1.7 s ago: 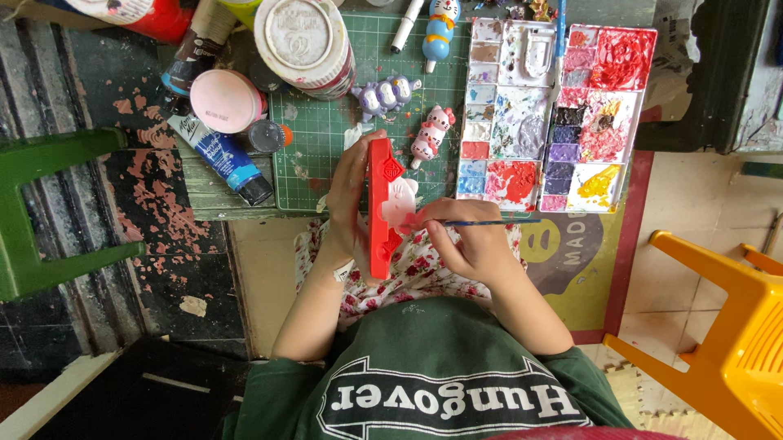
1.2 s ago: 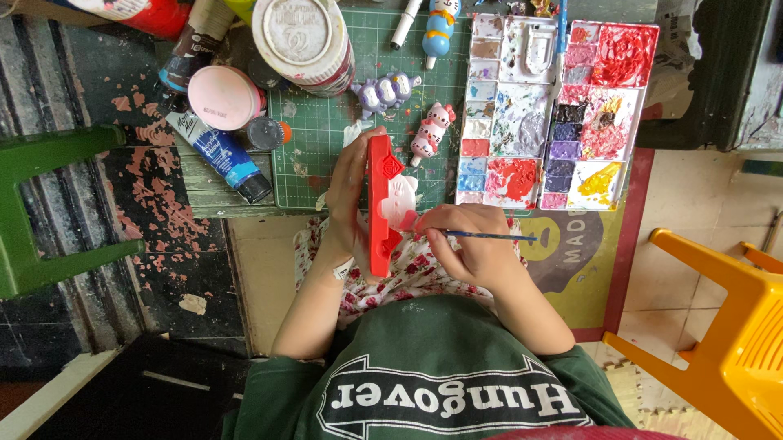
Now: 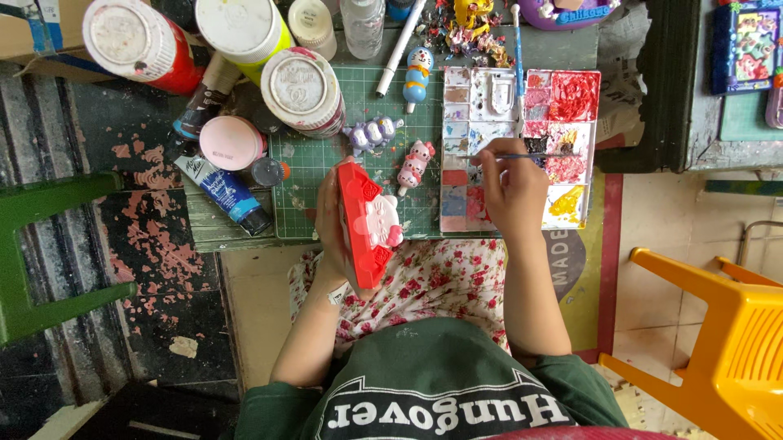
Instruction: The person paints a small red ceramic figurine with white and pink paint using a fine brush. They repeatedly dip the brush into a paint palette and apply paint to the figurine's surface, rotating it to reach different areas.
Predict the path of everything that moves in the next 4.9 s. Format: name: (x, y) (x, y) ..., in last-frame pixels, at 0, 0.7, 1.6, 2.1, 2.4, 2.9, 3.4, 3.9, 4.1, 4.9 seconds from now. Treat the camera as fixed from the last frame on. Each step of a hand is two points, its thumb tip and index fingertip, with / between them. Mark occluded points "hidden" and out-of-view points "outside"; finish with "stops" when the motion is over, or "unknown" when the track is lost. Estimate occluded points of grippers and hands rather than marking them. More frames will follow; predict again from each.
red ceramic figurine with white cat: (366, 225) (369, 219) (375, 223) (372, 220) (372, 220) (370, 220) (369, 220) (371, 218) (369, 217) (351, 200)
fine blue paintbrush: (520, 155) (516, 158) (453, 215) (448, 215) (442, 220) (439, 212) (441, 208) (457, 208) (539, 183) (511, 146)
left hand: (381, 212)/(333, 169) (379, 224)/(337, 169) (387, 229)/(346, 171) (389, 247)/(344, 168) (392, 239)/(345, 167) (390, 248)/(342, 167) (388, 239)/(340, 166) (376, 283)/(342, 165) (368, 251)/(336, 164) (361, 269)/(317, 153)
right hand: (485, 153)/(489, 155) (481, 155)/(479, 158) (410, 229)/(412, 226) (409, 226)/(412, 221) (402, 230)/(404, 224) (399, 229)/(404, 223) (402, 225)/(406, 217) (417, 216)/(420, 210) (491, 175)/(494, 176) (479, 147)/(481, 149)

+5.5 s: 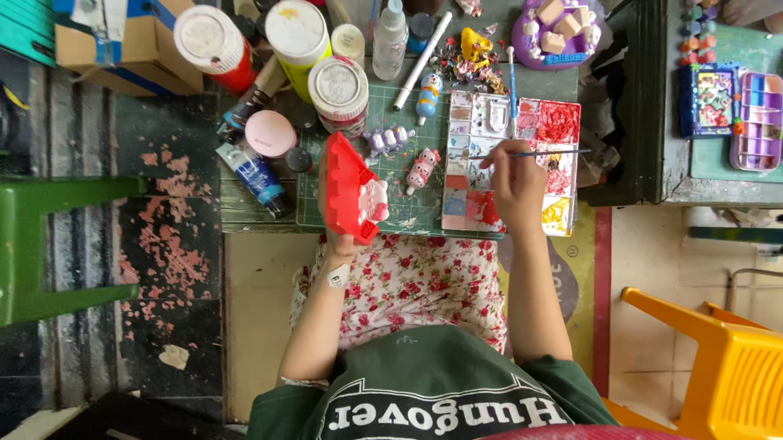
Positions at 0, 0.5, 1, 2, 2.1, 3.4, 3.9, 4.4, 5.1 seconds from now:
red ceramic figurine with white cat: (352, 191) (353, 181) (345, 171) (352, 179) (352, 179) (335, 214) (363, 243) (383, 260) (401, 252)
fine blue paintbrush: (524, 154) (557, 142) (521, 140) outside outside (505, 173) (499, 175) (499, 252) (487, 237)
left hand: (357, 209)/(339, 154) (345, 203)/(335, 124) (333, 182)/(339, 123) (341, 194)/(359, 140) (340, 189)/(359, 140) (311, 254)/(344, 194) (354, 312)/(344, 184) (322, 317)/(395, 221) (331, 300)/(431, 207)
right hand: (498, 150)/(494, 153) (534, 118)/(539, 117) (505, 117)/(491, 114) outside outside (502, 169)/(498, 171) (493, 173)/(490, 175) (496, 252)/(485, 254) (460, 246)/(457, 241)

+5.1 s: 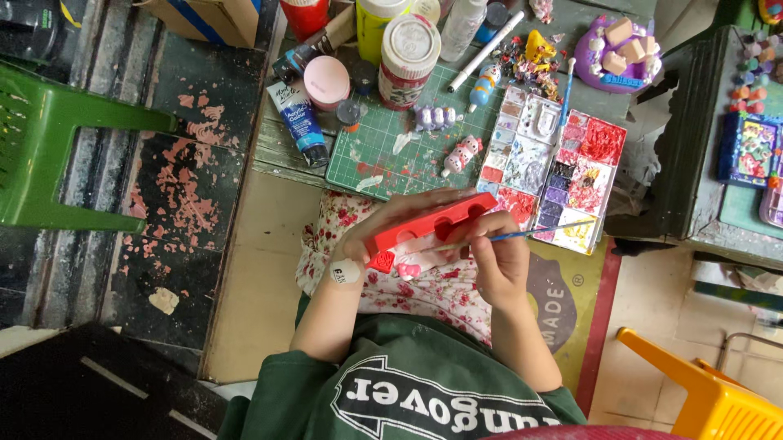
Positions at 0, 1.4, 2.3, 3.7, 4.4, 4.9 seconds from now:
red ceramic figurine with white cat: (426, 227) (431, 221) (431, 210) (429, 223) (428, 229) (429, 232)
fine blue paintbrush: (508, 236) (498, 223) (523, 212) (504, 231) (499, 258) (502, 242)
left hand: (349, 257)/(462, 192) (361, 248)/(452, 192) (362, 242)/(455, 176) (380, 279)/(451, 181) (399, 291)/(449, 182) (398, 291)/(450, 187)
right hand: (480, 239)/(477, 235) (456, 232)/(458, 233) (486, 210)/(486, 211) (463, 228)/(464, 228) (478, 241)/(479, 238) (474, 232)/(471, 233)

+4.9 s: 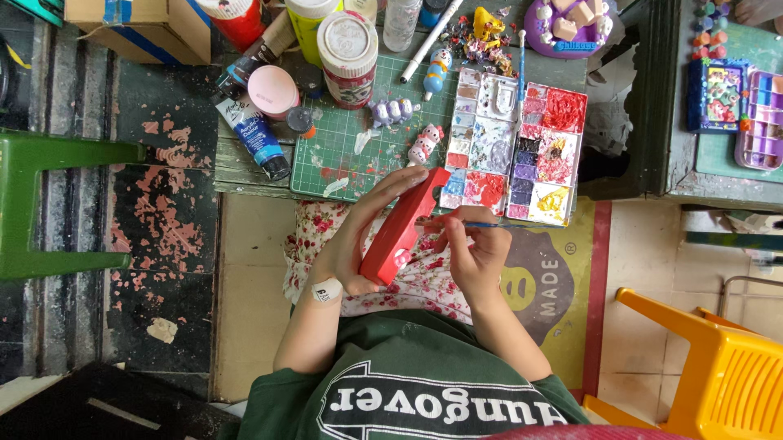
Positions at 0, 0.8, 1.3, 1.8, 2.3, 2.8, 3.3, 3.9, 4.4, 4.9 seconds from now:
red ceramic figurine with white cat: (404, 227) (402, 227) (399, 229) (398, 228) (397, 228) (385, 223) (391, 233) (388, 235) (385, 233) (385, 228)
fine blue paintbrush: (482, 225) (482, 221) (478, 224) (484, 235) (480, 237) (515, 225) (491, 219) (483, 216) (477, 219) (462, 253)
left hand: (381, 292)/(420, 179) (383, 292)/(420, 178) (369, 293)/(408, 187) (367, 293)/(408, 183) (372, 295)/(408, 182) (347, 283)/(394, 168) (385, 303)/(393, 182) (384, 302)/(390, 183) (376, 303)/(387, 177) (375, 298)/(386, 173)
right hand: (453, 219)/(451, 220) (459, 212)/(457, 215) (456, 214)/(454, 218) (448, 224)/(448, 224) (441, 224)/(445, 225) (485, 218)/(482, 217) (461, 215)/(457, 215) (452, 211)/(448, 212) (449, 213)/(444, 213) (427, 234)/(428, 232)

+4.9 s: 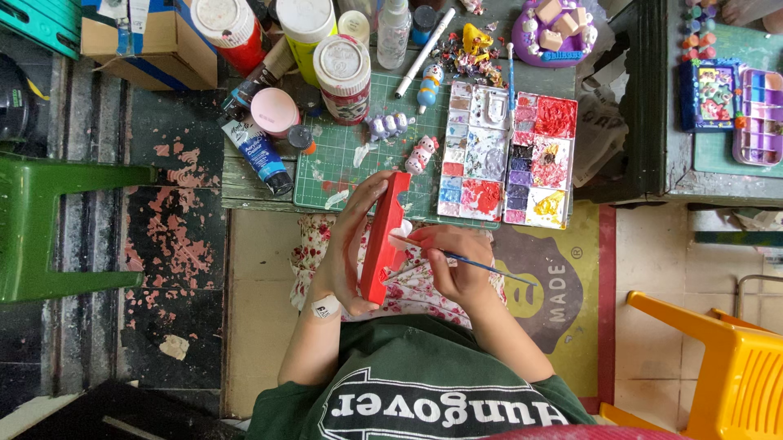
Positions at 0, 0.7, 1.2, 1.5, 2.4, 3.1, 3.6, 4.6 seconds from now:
red ceramic figurine with white cat: (385, 237) (385, 237) (384, 236) (384, 237) (388, 235) (388, 236) (384, 232) (364, 218)
fine blue paintbrush: (462, 259) (461, 250) (486, 213) (488, 210) (484, 224) (481, 219) (511, 218) (502, 150)
left hand: (377, 306)/(385, 184) (379, 307)/(384, 184) (375, 302)/(383, 187) (370, 306)/(386, 184) (376, 307)/(391, 181) (373, 307)/(391, 184) (367, 300)/(382, 179) (390, 270)/(330, 162)
right hand: (428, 242)/(428, 240) (434, 239)/(433, 237) (458, 212)/(451, 216) (456, 212)/(451, 214) (454, 225)/(450, 229) (451, 223)/(447, 227) (478, 211)/(474, 215) (478, 148)/(480, 151)

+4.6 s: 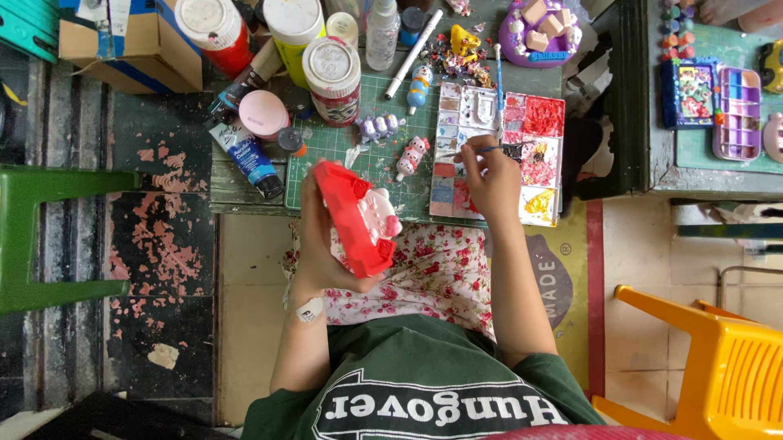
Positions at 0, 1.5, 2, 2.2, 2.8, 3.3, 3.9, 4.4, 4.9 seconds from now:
red ceramic figurine with white cat: (357, 220) (391, 251) (390, 250) (390, 253) stops
fine blue paintbrush: (492, 149) (495, 207) (491, 207) (481, 202) (490, 195) (449, 197) (444, 199) (441, 197) (438, 196)
left hand: (384, 272)/(322, 164) (408, 308)/(363, 187) (407, 308)/(362, 186) (404, 314)/(363, 186) (404, 317)/(366, 189) (392, 325)/(382, 193) (393, 307)/(386, 195) (396, 310)/(386, 195) (393, 319)/(385, 195)
right hand: (468, 147)/(470, 151) (464, 211)/(463, 211) (461, 211)/(458, 211) (448, 212)/(447, 214) (467, 199)/(462, 200) (428, 217)/(423, 222) (420, 226)/(419, 229) (419, 224)/(418, 227) (412, 228)/(415, 225)

